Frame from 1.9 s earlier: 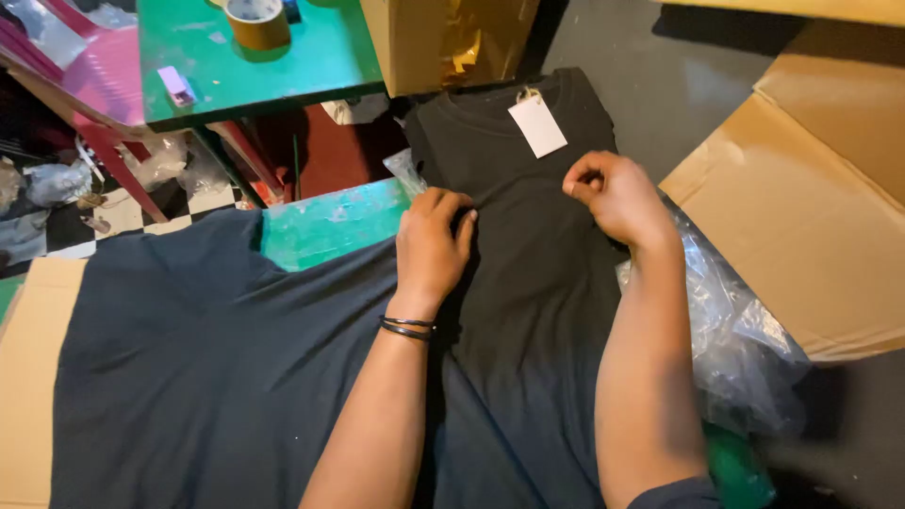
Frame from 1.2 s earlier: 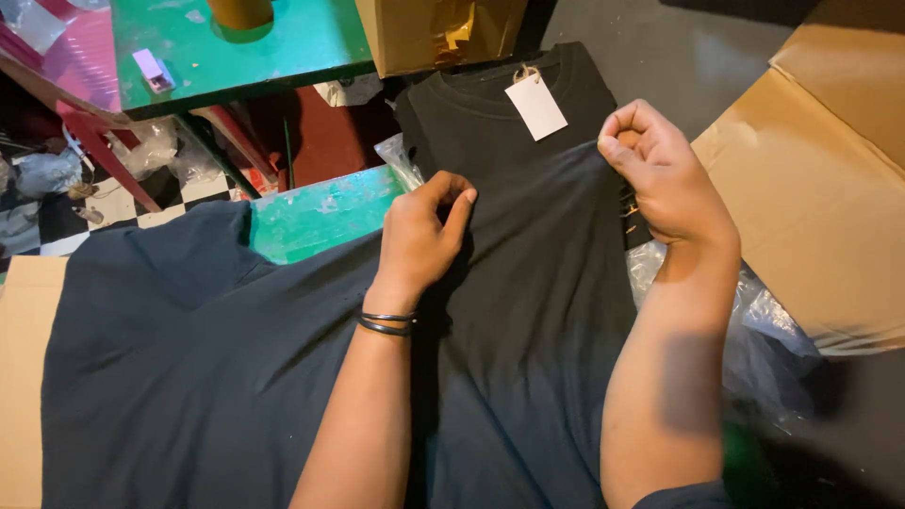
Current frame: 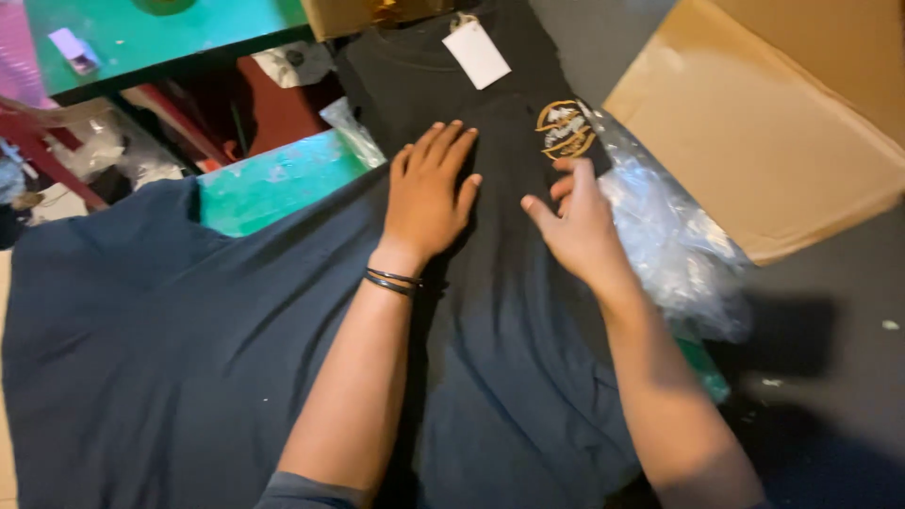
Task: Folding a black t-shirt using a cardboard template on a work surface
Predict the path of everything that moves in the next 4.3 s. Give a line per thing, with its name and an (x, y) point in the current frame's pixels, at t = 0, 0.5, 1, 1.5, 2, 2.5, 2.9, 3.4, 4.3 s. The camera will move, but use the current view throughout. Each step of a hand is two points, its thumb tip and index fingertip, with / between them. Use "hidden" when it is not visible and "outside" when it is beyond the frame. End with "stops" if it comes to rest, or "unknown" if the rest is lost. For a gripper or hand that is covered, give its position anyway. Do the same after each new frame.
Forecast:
large plain black t-shirt: (297, 382) (294, 387) (304, 398) (302, 415) (319, 402) (339, 392) (326, 394) (317, 415) (371, 396)
left hand: (476, 180)/(474, 133) (517, 190)/(511, 141) (518, 195)/(512, 141) (521, 195)/(514, 142) (640, 341)/(665, 318) (712, 417)/(679, 385) (687, 386)/(674, 369) (630, 339)/(634, 319) (259, 248)/(256, 234)
right hand: (529, 203)/(559, 168) (536, 256)/(546, 254) (610, 364)/(604, 347) (663, 376)/(678, 369) (686, 408)/(699, 400) (716, 413)/(708, 409) (700, 438)/(711, 468) (660, 400)/(670, 392) (466, 130)/(472, 115)

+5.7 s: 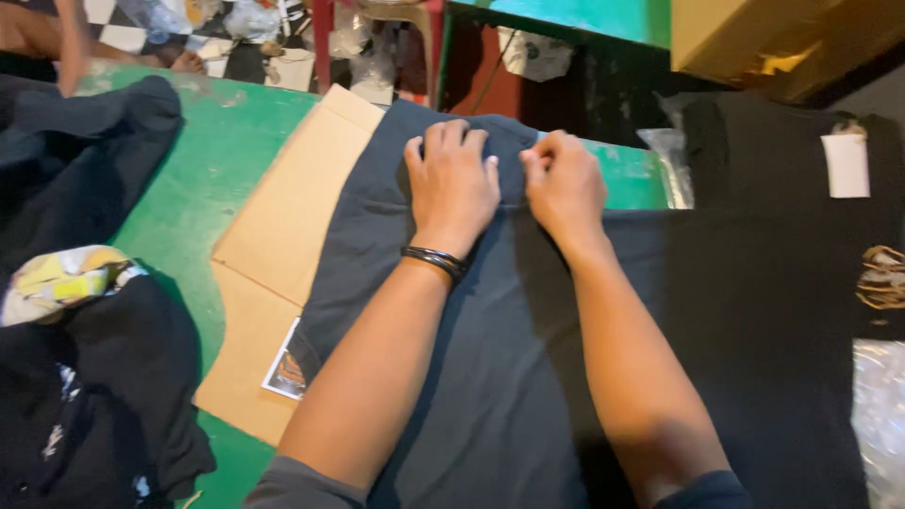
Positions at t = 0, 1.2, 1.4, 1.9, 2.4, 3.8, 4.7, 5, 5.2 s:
left hand: (493, 164)/(485, 141) (505, 171)/(491, 138) (505, 170)/(491, 137) (507, 167)/(486, 130) (498, 163)/(469, 123) (459, 404)/(457, 345) (424, 371)/(417, 320) (417, 364)/(413, 320) (418, 365)/(415, 316)
right hand: (526, 157)/(533, 159) (533, 160)/(532, 144) (530, 162)/(532, 143) (531, 157)/(528, 140) (516, 162)/(527, 135) (567, 431)/(561, 391) (565, 424)/(558, 387) stops

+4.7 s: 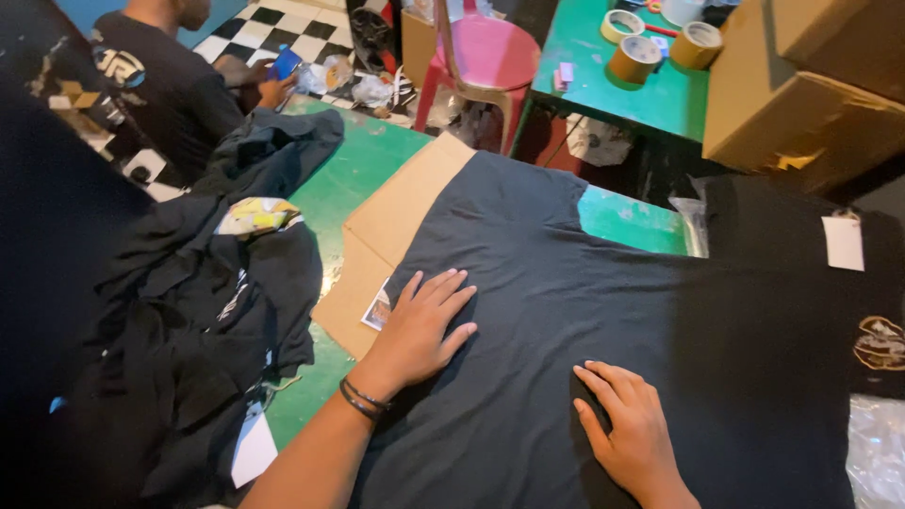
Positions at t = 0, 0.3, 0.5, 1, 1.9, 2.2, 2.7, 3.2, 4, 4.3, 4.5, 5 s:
large plain black t-shirt: (601, 389) (601, 389) (601, 389) (601, 389) (601, 389) (598, 393) (598, 383) (588, 381) (547, 378) (550, 366) (564, 359) (565, 372)
left hand: (474, 328)/(476, 290) (471, 319)/(473, 289) (471, 320)/(475, 286) (472, 320)/(476, 285) (571, 225)/(563, 196) (557, 183)/(552, 176) (559, 200)/(554, 179) (566, 204)/(563, 180) (745, 354)/(764, 301) (729, 374)/(746, 280) (729, 380)/(732, 308) (506, 314)/(492, 260)
right hand: (579, 404)/(577, 371) (580, 401)/(578, 369) (580, 401)/(577, 369) (580, 401)/(578, 369) (572, 290)/(583, 254) (585, 200)/(594, 199) (583, 183)/(590, 175) (585, 262)/(591, 248) (790, 318)/(857, 296) (794, 310)/(849, 292) (809, 328)/(880, 300) (753, 492)/(789, 448)

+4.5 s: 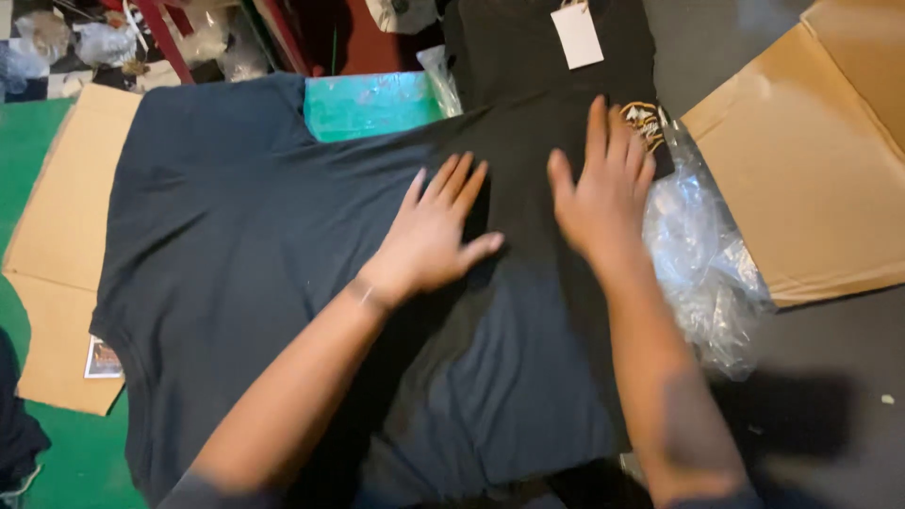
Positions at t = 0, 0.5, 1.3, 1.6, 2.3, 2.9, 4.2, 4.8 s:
large plain black t-shirt: (368, 290) (376, 300) (379, 286) (379, 294) (372, 314) (371, 306) (378, 303) (362, 327)
left hand: (499, 245)/(483, 168) (255, 286)/(211, 235) (326, 439)/(311, 405) outside/(321, 473) outside outside/(252, 503) outside/(279, 491) outside
right hand: (554, 157)/(599, 100) (552, 332)/(572, 279) (480, 426)/(483, 378) (441, 498)/(434, 468) outside (363, 445)/(358, 443) (334, 486)/(330, 484) outside

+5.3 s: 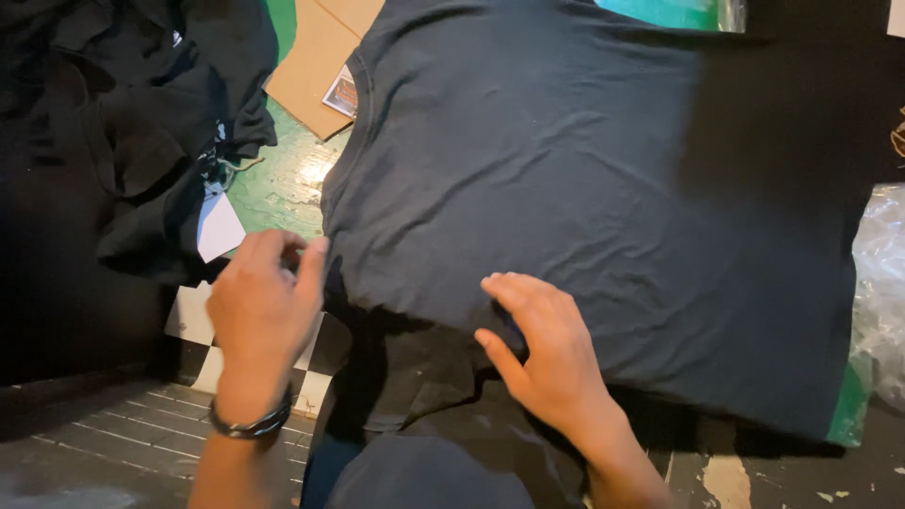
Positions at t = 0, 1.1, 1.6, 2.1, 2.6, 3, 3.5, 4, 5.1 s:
large plain black t-shirt: (594, 170) (596, 165) (596, 165) (582, 158) (570, 157) (547, 169) (526, 186) (526, 189) (569, 203)
left hand: (316, 244)/(303, 254) (327, 208)/(328, 175) (506, 276)/(517, 206) (544, 310)/(554, 244) (701, 248)/(744, 194) (697, 225)/(721, 184) (767, 135)/(801, 80) (763, 143)/(787, 57) (545, 75)/(549, 30)
right hand: (484, 333)/(485, 286) (470, 366)/(471, 302) (580, 355)/(616, 296) (758, 389)/(801, 355) (715, 280)/(769, 236) (743, 305)/(783, 275) (785, 135)/(846, 85) (814, 126)/(880, 89) (779, 133)/(831, 94)

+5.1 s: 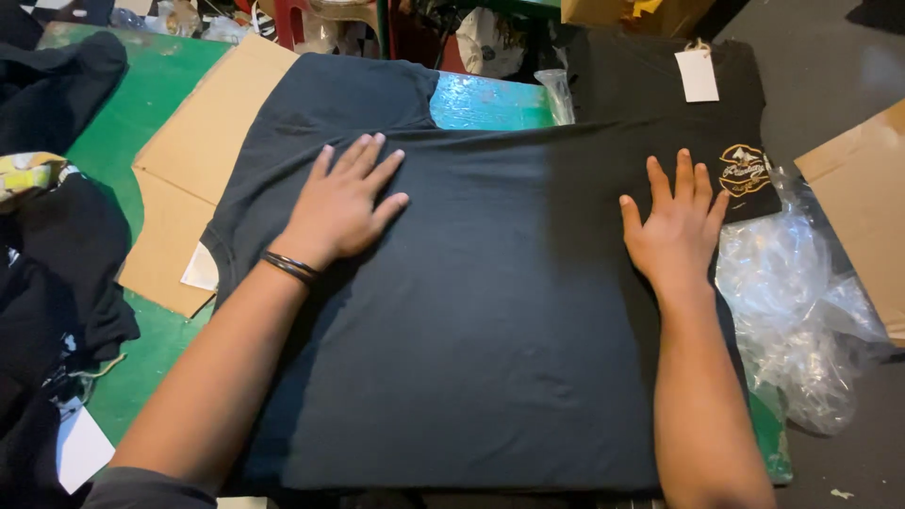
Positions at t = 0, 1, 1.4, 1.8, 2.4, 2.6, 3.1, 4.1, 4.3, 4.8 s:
large plain black t-shirt: (474, 290) (487, 292) (487, 294) (486, 291) (474, 289) (470, 286) (465, 273) (464, 273) (466, 272) (464, 279)
left hand: (404, 200)/(400, 158) (350, 147)/(326, 103) (360, 159)/(346, 109) (348, 140)/(341, 111) (352, 147)/(343, 106) (351, 146)/(337, 104) (404, 383)/(411, 320) (390, 407)/(373, 335) (369, 412)/(350, 340) (357, 440)/(350, 395)
right hand: (626, 200)/(654, 161) (386, 141)/(395, 101) (380, 146)/(393, 95) (382, 153)/(394, 112) (416, 296)/(410, 232) (490, 378)/(495, 316) (459, 493)/(453, 450) (532, 420)/(553, 360) (659, 419)/(688, 374) (577, 447)/(572, 414)

